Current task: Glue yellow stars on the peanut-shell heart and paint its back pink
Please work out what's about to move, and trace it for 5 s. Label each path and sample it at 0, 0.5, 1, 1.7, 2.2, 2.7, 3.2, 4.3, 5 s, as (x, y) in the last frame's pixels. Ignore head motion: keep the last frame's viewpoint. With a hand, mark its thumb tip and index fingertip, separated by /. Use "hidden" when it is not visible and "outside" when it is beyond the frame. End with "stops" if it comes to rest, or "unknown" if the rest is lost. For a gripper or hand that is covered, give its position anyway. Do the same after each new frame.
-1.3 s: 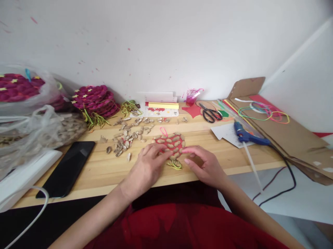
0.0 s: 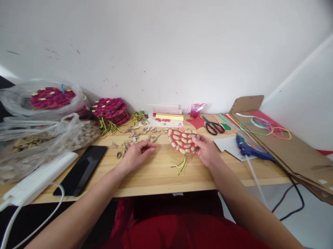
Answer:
red heart with unpainted peanut shells: (183, 140) (187, 131) (182, 106) (170, 120) (173, 121) (176, 121) (172, 120) stops
white paintbrush with pink tip: (198, 109) (198, 109) (198, 109) (198, 109) (201, 108) (199, 105) (200, 103) (201, 103) (194, 90)
left hand: (157, 149)/(157, 148) (186, 135)/(182, 133) (172, 122)/(166, 116) (179, 130)/(176, 129) (178, 130)/(174, 131) (177, 127)/(174, 133) (177, 129)/(173, 132) (175, 125)/(172, 132) (174, 125)/(174, 136)
right hand: (191, 136)/(193, 137) (195, 133)/(198, 130) (188, 105)/(192, 105) (180, 118)/(181, 117) (204, 103)/(205, 105) (195, 105)/(196, 106) (199, 101)/(198, 103) (200, 101)/(199, 102) (200, 79)/(197, 85)

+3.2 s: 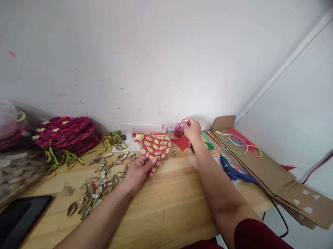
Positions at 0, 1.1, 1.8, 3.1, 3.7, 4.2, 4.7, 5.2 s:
white paintbrush with pink tip: (184, 122) (184, 122) (178, 114) (161, 125) stops
left hand: (160, 160)/(155, 161) (158, 155)/(155, 160) (157, 154)/(157, 165) (153, 156)/(153, 167) stops
right hand: (183, 121)/(182, 122) (183, 120)/(182, 122) (185, 104)/(181, 109) (161, 122)/(159, 125) (164, 119)/(163, 122) stops

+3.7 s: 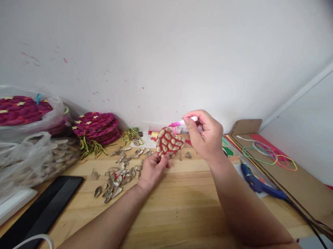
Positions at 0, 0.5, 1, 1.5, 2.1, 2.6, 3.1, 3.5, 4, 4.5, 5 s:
white paintbrush with pink tip: (183, 122) (183, 122) (181, 124) (183, 123) (180, 125) (179, 126) (179, 126) (176, 127) (172, 127) stops
right hand: (185, 118)/(183, 121) (187, 117)/(185, 121) (185, 119)/(183, 123) (186, 118)/(184, 122) (183, 121)/(181, 124) (181, 122)/(180, 125) (181, 122)/(179, 126) (177, 124)/(176, 126) (174, 126)/(172, 128) stops

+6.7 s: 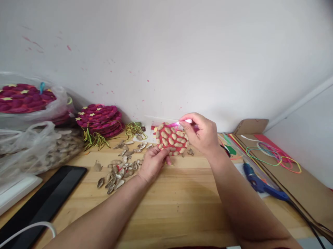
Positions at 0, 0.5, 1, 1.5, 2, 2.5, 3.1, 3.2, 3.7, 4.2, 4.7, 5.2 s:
white paintbrush with pink tip: (179, 124) (177, 125) (179, 125) (181, 124) (182, 123) (183, 122) (186, 120) (186, 120) (184, 122) (186, 122) (186, 122) (185, 124)
left hand: (172, 148)/(170, 156) (173, 149)/(169, 159) (171, 148)/(170, 155) (171, 148)/(170, 155) (171, 148)/(168, 157) (172, 148)/(166, 160) (171, 148)/(165, 161) (171, 148)/(166, 161) (171, 149)/(166, 160) (173, 149)/(166, 160) (172, 149)/(167, 159) (172, 150)/(168, 158)
right hand: (181, 121)/(180, 122) (179, 123)/(178, 125) (181, 123)/(179, 125) (183, 122)/(181, 123) (185, 120)/(183, 122) (186, 119)/(185, 121) (189, 116)/(188, 119) (189, 116)/(188, 119) (187, 118)/(186, 121) (190, 117)/(189, 120) (188, 118)/(188, 121) (187, 120)/(186, 122)

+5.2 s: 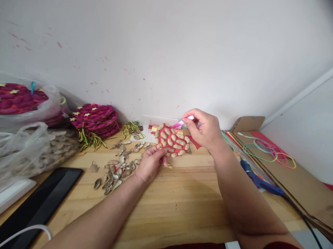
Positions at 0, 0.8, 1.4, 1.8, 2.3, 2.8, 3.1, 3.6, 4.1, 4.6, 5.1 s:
white paintbrush with pink tip: (182, 122) (186, 118) (187, 117) (184, 117) (184, 119) (185, 119) (185, 119) (185, 119) (181, 123) stops
right hand: (184, 119)/(183, 121) (191, 112)/(189, 115) (192, 110)/(191, 113) (189, 112)/(187, 115) (189, 112)/(188, 115) (189, 113)/(188, 115) (189, 113)/(188, 117) (189, 113)/(188, 116) (183, 119)/(182, 122) stops

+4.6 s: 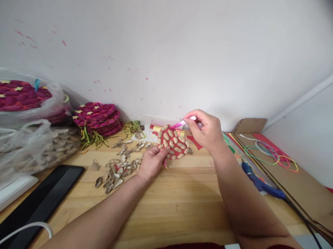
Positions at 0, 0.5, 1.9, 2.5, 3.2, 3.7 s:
red heart with unpainted peanut shells: (173, 142) (173, 142) (167, 137) (165, 136) (167, 141) (167, 141)
white paintbrush with pink tip: (183, 123) (184, 122) (177, 122) (178, 123) (187, 140) (192, 137)
left hand: (171, 146)/(166, 160) (171, 145)/(165, 159) (170, 147)/(165, 161) (169, 145)/(166, 158) (171, 147)/(171, 148) (171, 148)/(170, 151)
right hand: (186, 119)/(185, 121) (186, 118)/(185, 121) (181, 122)/(178, 123) (183, 122)/(181, 124) (192, 146)/(190, 140) (198, 141)/(194, 137)

